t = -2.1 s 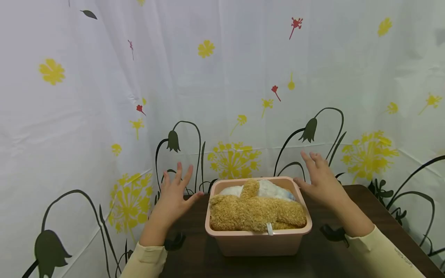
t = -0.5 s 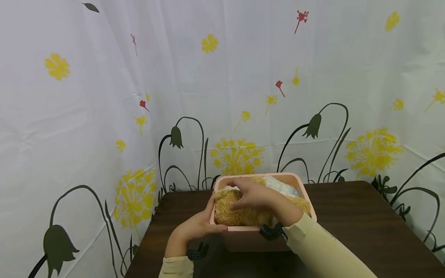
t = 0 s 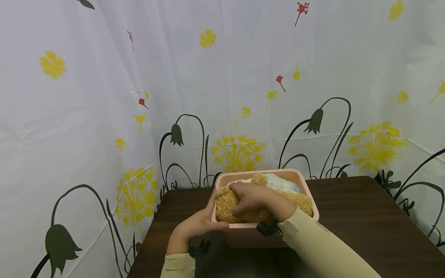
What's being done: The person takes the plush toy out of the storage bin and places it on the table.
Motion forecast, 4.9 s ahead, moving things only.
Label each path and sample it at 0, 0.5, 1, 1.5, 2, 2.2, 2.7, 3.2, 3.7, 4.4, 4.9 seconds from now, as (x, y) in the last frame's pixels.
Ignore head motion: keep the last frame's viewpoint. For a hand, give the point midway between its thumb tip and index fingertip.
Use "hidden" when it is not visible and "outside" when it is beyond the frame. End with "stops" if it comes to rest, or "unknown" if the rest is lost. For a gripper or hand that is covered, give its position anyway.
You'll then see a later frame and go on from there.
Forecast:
tan teddy bear: (261, 208) (262, 205) (265, 198) (287, 189) (308, 179) (309, 180) (308, 195) (307, 203) (308, 205) (313, 210) (344, 182)
left hand: (213, 202) (214, 201) (213, 198) (209, 187) (214, 178) (215, 177) (214, 177) (213, 180) stops
right hand: (222, 203) (222, 202) (230, 180) (271, 163) (301, 158) (303, 156) (302, 177) (307, 189) (306, 193) (319, 198) unknown

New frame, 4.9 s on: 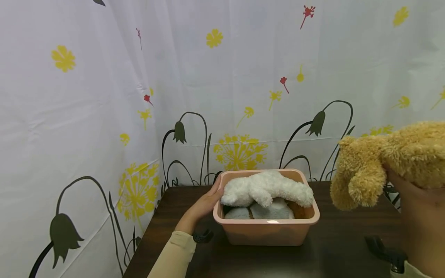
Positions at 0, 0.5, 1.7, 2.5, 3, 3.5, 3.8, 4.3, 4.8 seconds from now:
tan teddy bear: (344, 183) (366, 165) (361, 189) stops

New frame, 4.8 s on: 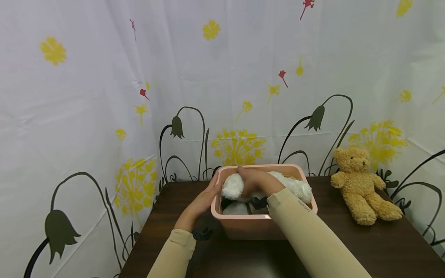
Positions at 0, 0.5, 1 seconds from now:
white plush toy: (268, 185) (264, 186) (258, 178)
right hand: (229, 183) (229, 177) (240, 159)

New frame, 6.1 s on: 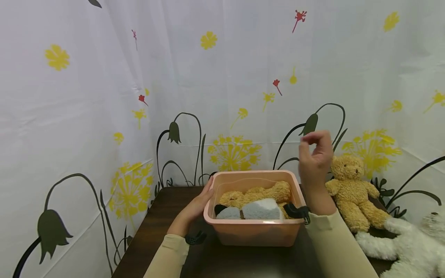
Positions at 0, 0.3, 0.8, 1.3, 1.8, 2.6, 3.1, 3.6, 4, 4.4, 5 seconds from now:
tan teddy bear: (257, 196) (257, 196) (257, 196) (257, 196) (241, 199) (239, 198) (238, 195) (240, 189) (240, 184) (242, 174) (249, 162)
right hand: (294, 140) (241, 143) (217, 182) (223, 196) (227, 202) (226, 201) (226, 194) (224, 189) (225, 178) (235, 162) (243, 149)

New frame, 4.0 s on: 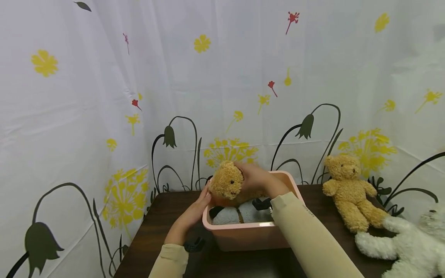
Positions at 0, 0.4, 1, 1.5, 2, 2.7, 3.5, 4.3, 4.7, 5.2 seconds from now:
tan teddy bear: (238, 188) (239, 178) (248, 164) (260, 146) (338, 127) (304, 170) (302, 184) (305, 189) (293, 189) (293, 189)
right hand: (222, 182) (232, 164) (240, 152) (262, 139) (342, 117) (305, 150) (304, 166) (309, 175) (315, 150) (296, 123)

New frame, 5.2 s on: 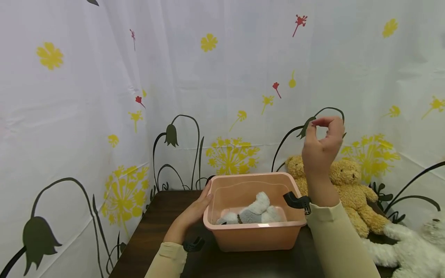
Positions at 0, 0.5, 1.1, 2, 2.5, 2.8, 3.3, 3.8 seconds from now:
gray and white plush husky: (251, 214) (251, 214) (251, 214) (237, 212) (240, 197) (256, 177) (353, 182) hidden
right hand: (301, 124) (234, 150) (214, 212) (219, 212) (220, 183) (247, 159) (363, 163) unknown

